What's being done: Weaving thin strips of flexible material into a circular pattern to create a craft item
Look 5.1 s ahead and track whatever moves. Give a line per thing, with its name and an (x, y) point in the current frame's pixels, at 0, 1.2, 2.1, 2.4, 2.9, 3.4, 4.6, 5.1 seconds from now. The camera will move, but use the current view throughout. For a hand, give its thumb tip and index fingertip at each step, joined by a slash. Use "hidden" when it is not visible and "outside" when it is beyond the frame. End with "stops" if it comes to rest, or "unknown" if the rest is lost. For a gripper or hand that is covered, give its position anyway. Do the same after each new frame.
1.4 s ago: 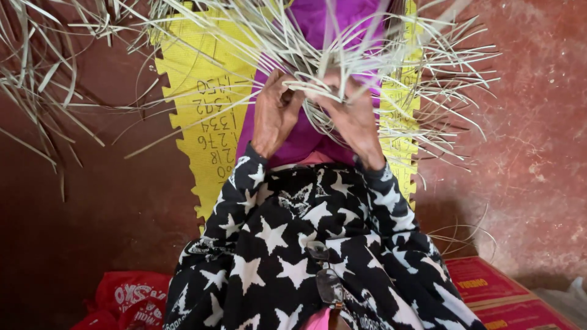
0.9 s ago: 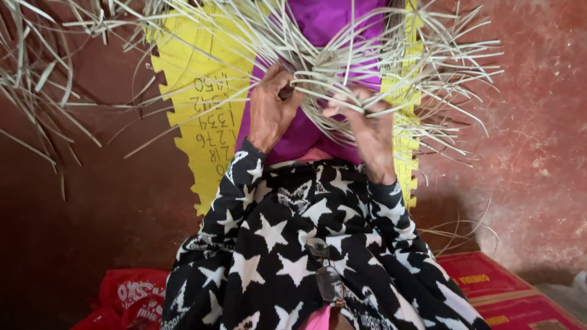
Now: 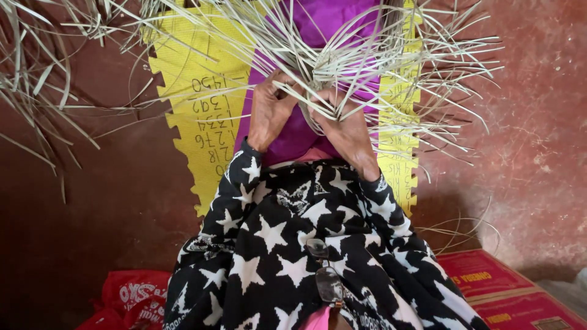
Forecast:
round woven straw piece with long loose strips: (317, 77) (319, 76) (323, 77) (323, 77) (325, 75) (324, 78) (316, 53) (328, 67)
left hand: (306, 86)/(306, 87) (311, 95)/(307, 92) (314, 89)/(311, 90) (314, 91)/(311, 92) (309, 92)/(303, 95) (318, 93)/(316, 89) (311, 58)/(306, 56) (323, 64)/(324, 59)
right hand: (308, 108)/(306, 100) (308, 90)/(310, 80) (327, 108)/(328, 96) (317, 105)/(313, 98) (357, 149)/(328, 97) (325, 90)/(325, 73) (314, 55)/(315, 43) (345, 69)/(342, 66)

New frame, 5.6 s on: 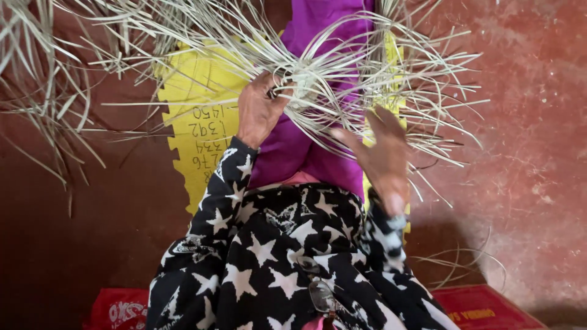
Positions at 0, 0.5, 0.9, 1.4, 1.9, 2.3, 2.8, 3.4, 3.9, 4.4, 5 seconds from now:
round woven straw piece with long loose strips: (303, 87) (305, 82) (303, 84) (302, 85) (302, 85) (303, 86) (302, 86) (302, 80) (296, 81) (291, 82) (289, 82)
left hand: (292, 87)/(285, 89) (287, 74)/(284, 76) (243, 22)/(247, 21) (280, 93)/(277, 86) (280, 85)/(263, 96) (284, 79)/(282, 69) (288, 78)/(288, 81) (289, 78)/(283, 84) (255, 96)/(253, 91) (267, 99)/(254, 104) (267, 99)/(261, 109)
right hand: (341, 144)/(356, 124) (292, 113)/(293, 90) (305, 120)/(294, 96) (304, 123)/(293, 97) (307, 128)/(293, 100) (307, 128)/(294, 100) (303, 129)/(294, 101) (280, 124)/(301, 93) (290, 101)/(288, 81) (295, 82)/(301, 82) (287, 84)/(298, 80)

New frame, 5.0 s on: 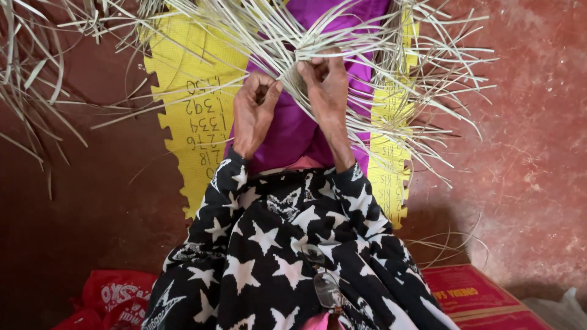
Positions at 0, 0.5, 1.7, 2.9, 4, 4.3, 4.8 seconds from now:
round woven straw piece with long loose strips: (305, 64) (310, 74) (322, 67) (324, 62) (319, 66) (312, 71) (313, 69)
left hand: (280, 84)/(273, 95) (277, 95)/(274, 104) (305, 71)/(294, 54) (313, 69)/(316, 67) (287, 141)/(282, 137) (281, 94)/(274, 88) (283, 94)/(280, 93)
right hand: (301, 65)/(314, 62) (307, 80)/(318, 73) (305, 110)/(309, 83) (296, 80)/(294, 75) (313, 89)/(311, 70) (314, 92)/(304, 69) (322, 94)/(316, 73)

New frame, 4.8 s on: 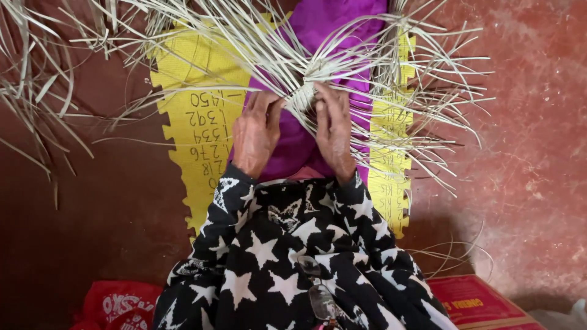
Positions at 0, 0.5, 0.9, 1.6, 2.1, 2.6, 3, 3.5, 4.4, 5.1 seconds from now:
left hand: (283, 104)/(280, 103) (275, 99)/(272, 102) (284, 100)/(278, 102) (288, 103)/(290, 100) (288, 102)/(289, 100) (288, 108)/(286, 111) (284, 105)/(287, 106) (294, 110)/(293, 110) (293, 105)/(293, 105) (292, 105)/(296, 103)
right hand: (321, 104)/(315, 84) (313, 104)/(294, 88) (317, 105)/(301, 89) (300, 99)/(300, 111) (299, 106)/(304, 107) (278, 90)/(284, 86) (282, 94)/(283, 90) (312, 104)/(310, 103) (304, 110)/(304, 105) (302, 110)/(303, 113)

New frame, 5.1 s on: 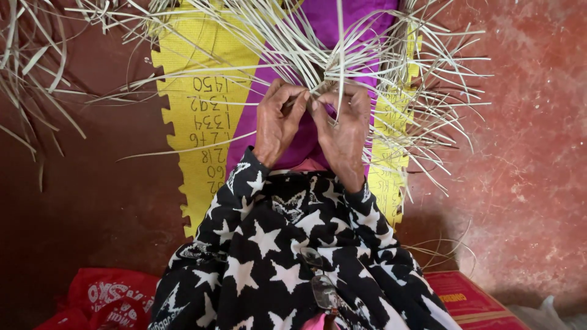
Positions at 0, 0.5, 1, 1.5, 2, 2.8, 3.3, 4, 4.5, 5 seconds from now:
left hand: (306, 96)/(309, 94) (310, 100)/(304, 100) (305, 98)/(298, 102) (302, 96)/(298, 100) (304, 89)/(300, 96) (309, 95)/(304, 102) (314, 91)/(308, 94) (308, 90)/(305, 92) (308, 95)/(306, 94) (311, 96)/(306, 98)
right hand: (317, 101)/(318, 105) (309, 90)/(304, 88) (304, 84)/(307, 81) (315, 94)/(313, 93) (329, 102)/(324, 98) (311, 87)/(309, 78) (308, 85)/(310, 77) (322, 114)/(321, 111) (317, 104)/(320, 109) (327, 107)/(328, 97)

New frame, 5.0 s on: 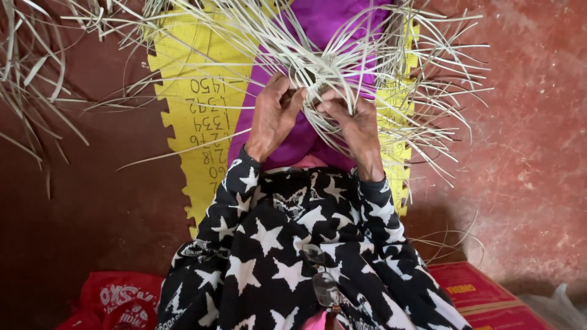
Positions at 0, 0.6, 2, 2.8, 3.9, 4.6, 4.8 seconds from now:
round woven straw piece with long loose strips: (322, 76) (324, 75) (307, 76) (304, 77) stops
left hand: (305, 93)/(300, 96) (307, 96)/(302, 97) (294, 99)/(294, 81) (282, 93)/(278, 93) (291, 99)/(287, 97) (294, 101)/(288, 99) (296, 95)/(291, 97)
right hand: (322, 104)/(321, 94) (313, 106)/(312, 103) (285, 82)/(289, 77) (301, 115)/(302, 101) (293, 106)/(289, 103) (294, 89)/(294, 89) (284, 92)/(291, 78)

